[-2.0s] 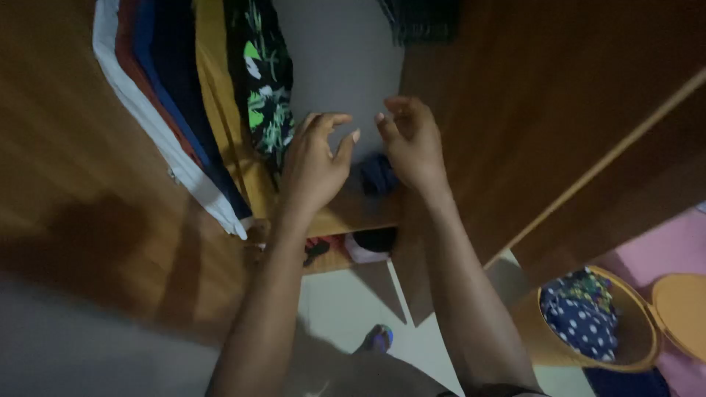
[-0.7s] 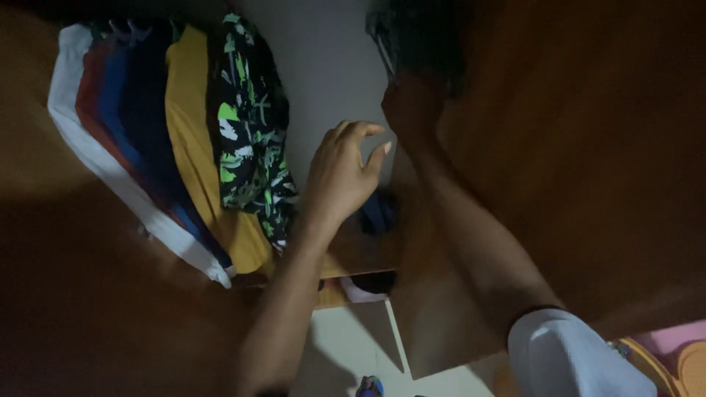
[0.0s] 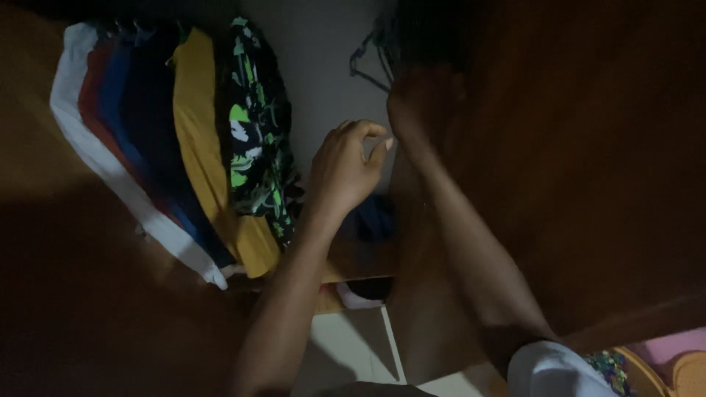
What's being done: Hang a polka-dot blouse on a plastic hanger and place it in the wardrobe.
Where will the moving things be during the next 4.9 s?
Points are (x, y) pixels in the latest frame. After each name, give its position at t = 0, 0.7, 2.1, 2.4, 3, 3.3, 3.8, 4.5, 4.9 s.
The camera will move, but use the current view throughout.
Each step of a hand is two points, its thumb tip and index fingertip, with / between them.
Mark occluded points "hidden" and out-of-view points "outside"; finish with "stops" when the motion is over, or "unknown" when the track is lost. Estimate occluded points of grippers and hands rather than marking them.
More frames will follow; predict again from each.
gray plastic hanger: (381, 68) (393, 193) outside outside outside outside outside outside outside
left hand: (386, 144)/(380, 133) (378, 223)/(369, 203) outside outside outside outside outside outside outside
right hand: (406, 77)/(415, 81) (435, 235)/(455, 247) outside outside outside outside outside outside outside

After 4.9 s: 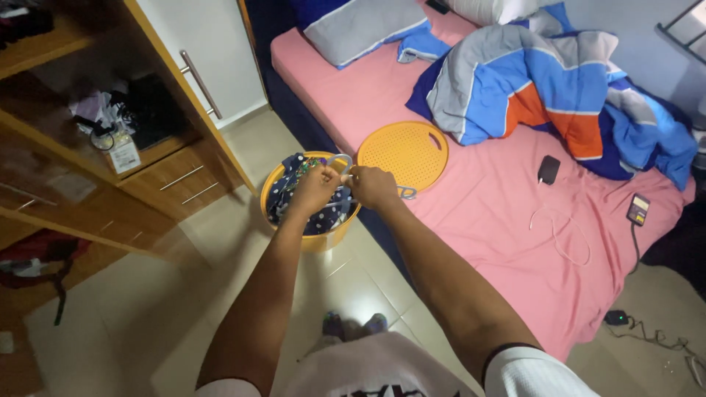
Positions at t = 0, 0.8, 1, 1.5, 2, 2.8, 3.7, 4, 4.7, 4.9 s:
gray plastic hanger: (344, 183) (355, 166) (354, 174) (358, 183) (360, 182) (385, 175) (384, 152) (389, 143) (371, 185) (364, 173)
navy polka-dot blouse with floral trim: (318, 204) (318, 204) (304, 174) (307, 165) (336, 138) (370, 178) (319, 190) (302, 219) (261, 280) (288, 277)
left hand: (342, 176)/(336, 178) (310, 210)/(302, 209) (310, 208)/(305, 194) (295, 183)/(300, 181) (294, 159)/(317, 166) (356, 151)/(342, 146) (346, 186)/(327, 191) (296, 152)/(298, 154) (319, 168)/(330, 186) (308, 189)/(318, 184)
right hand: (342, 178)/(351, 175) (353, 177)/(357, 169) (349, 182)/(353, 174) (350, 187)/(349, 192) (335, 155)/(334, 152) (366, 148)/(361, 142) (360, 133)/(366, 107) (380, 129)/(387, 110) (354, 163)/(353, 161) (354, 167)/(350, 163)

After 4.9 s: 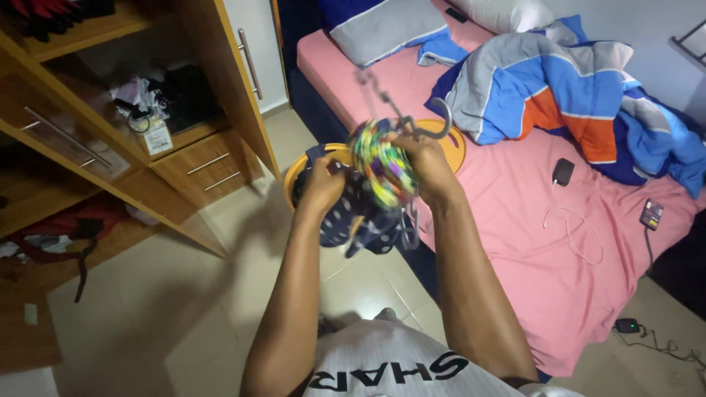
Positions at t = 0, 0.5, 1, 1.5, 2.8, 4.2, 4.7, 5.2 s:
gray plastic hanger: (404, 143) (453, 146) (407, 118) (442, 47) (478, 56) (472, 68) (500, 59) (490, 73)
navy polka-dot blouse with floral trim: (370, 187) (390, 206) (353, 174) (372, 127) (390, 150) (373, 153) (385, 149) (385, 149)
left hand: (344, 163)/(352, 160) (355, 152)/(353, 137) (376, 143)/(368, 130) (336, 160)/(321, 158) (302, 172)/(302, 163) (260, 136)/(279, 148) (308, 157)/(301, 148) (279, 141)/(284, 136)
right hand: (395, 137)/(390, 135) (429, 149)/(429, 147) (391, 152)/(395, 125) (415, 71)/(424, 42) (473, 87)/(462, 50) (453, 91)/(459, 64) (469, 79)/(484, 53) (466, 97)/(477, 72)

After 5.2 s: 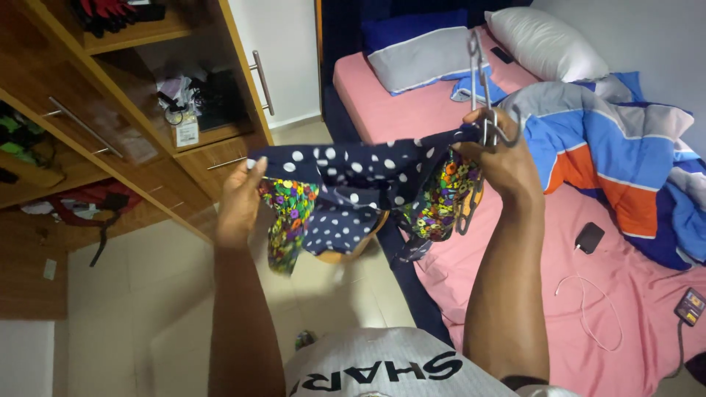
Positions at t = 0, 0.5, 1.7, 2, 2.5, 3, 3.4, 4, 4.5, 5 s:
gray plastic hanger: (483, 130) (405, 169) (408, 129) (424, 125) (418, 134) (413, 136) (406, 129) (358, 159) (360, 160) (372, 176)
navy polka-dot blouse with floral trim: (364, 187) (356, 196) (360, 186) (369, 187) (356, 201) (360, 204) (355, 196) (359, 208) (349, 205) (362, 210)
left hand: (261, 162)/(270, 158) (314, 158)/(326, 163) (349, 175)/(322, 164) (350, 180)/(352, 167) (342, 189)/(346, 167) (330, 157)/(340, 155) (335, 151)/(351, 154) (327, 157)/(343, 157) (333, 152)/(341, 158) (360, 152)/(348, 156)
right hand: (456, 150)/(470, 126) (389, 151)/(404, 140) (396, 141)/(399, 122) (409, 138)/(411, 119) (404, 137)/(408, 123) (416, 112)/(395, 115) (386, 135)/(395, 126) (354, 170)/(369, 138) (356, 176)/(369, 151) (364, 186)/(368, 158)

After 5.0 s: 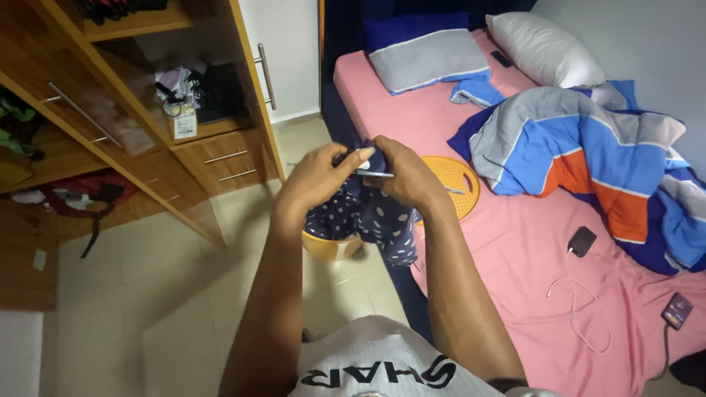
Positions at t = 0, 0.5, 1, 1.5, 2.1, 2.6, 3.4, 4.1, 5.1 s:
gray plastic hanger: (375, 174) (380, 162) (367, 154) (370, 174) (399, 161) (404, 178) (377, 188) (366, 158) (371, 144)
navy polka-dot blouse with floral trim: (364, 207) (356, 212) (340, 202) (340, 176) (341, 204) (354, 223) (361, 225) (354, 191) (341, 175)
left hand: (364, 150)/(351, 154) (366, 151)/(362, 165) (348, 139)/(337, 153) (314, 113)/(325, 112) (269, 152)/(295, 149) (272, 185)/(323, 181) (369, 191)/(366, 187) (346, 163)/(329, 159) (311, 138)/(294, 126)
right hand: (366, 184)/(371, 156) (372, 181)/(377, 134) (373, 153)/(366, 148) (366, 175)/(364, 170) (392, 135)/(392, 125) (393, 142)/(392, 138) (385, 171)/(375, 173) (376, 149)/(368, 157) (380, 133)/(376, 144)

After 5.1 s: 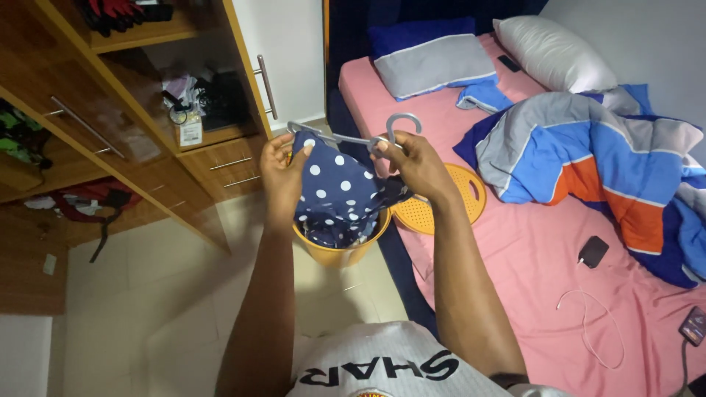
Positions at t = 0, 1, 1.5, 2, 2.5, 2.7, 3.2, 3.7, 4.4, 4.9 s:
gray plastic hanger: (370, 154) (361, 126) (359, 139) (373, 126) (406, 140) (403, 127) (419, 129) (426, 127) (413, 127) (385, 140)
navy polka-dot blouse with floral trim: (340, 185) (344, 193) (351, 198) (354, 188) (376, 170) (378, 188) (381, 195) (379, 183) (370, 170) (361, 184)
left hand: (309, 148)/(292, 136) (307, 153)/(288, 159) (306, 164)/(286, 171) (329, 157)/(311, 165) (343, 159)/(351, 168) (353, 179)/(335, 165) (329, 171)/(334, 171) (316, 167)/(306, 160) (324, 144)/(317, 129) (344, 165)/(342, 159)
right hand: (379, 144)/(375, 155) (393, 151)/(408, 147) (406, 149)/(422, 156) (378, 141)/(379, 142) (399, 138)/(393, 133) (415, 136)/(406, 138) (435, 135)/(427, 132) (441, 136)/(434, 130) (429, 134)/(423, 131) (394, 147)/(390, 143)

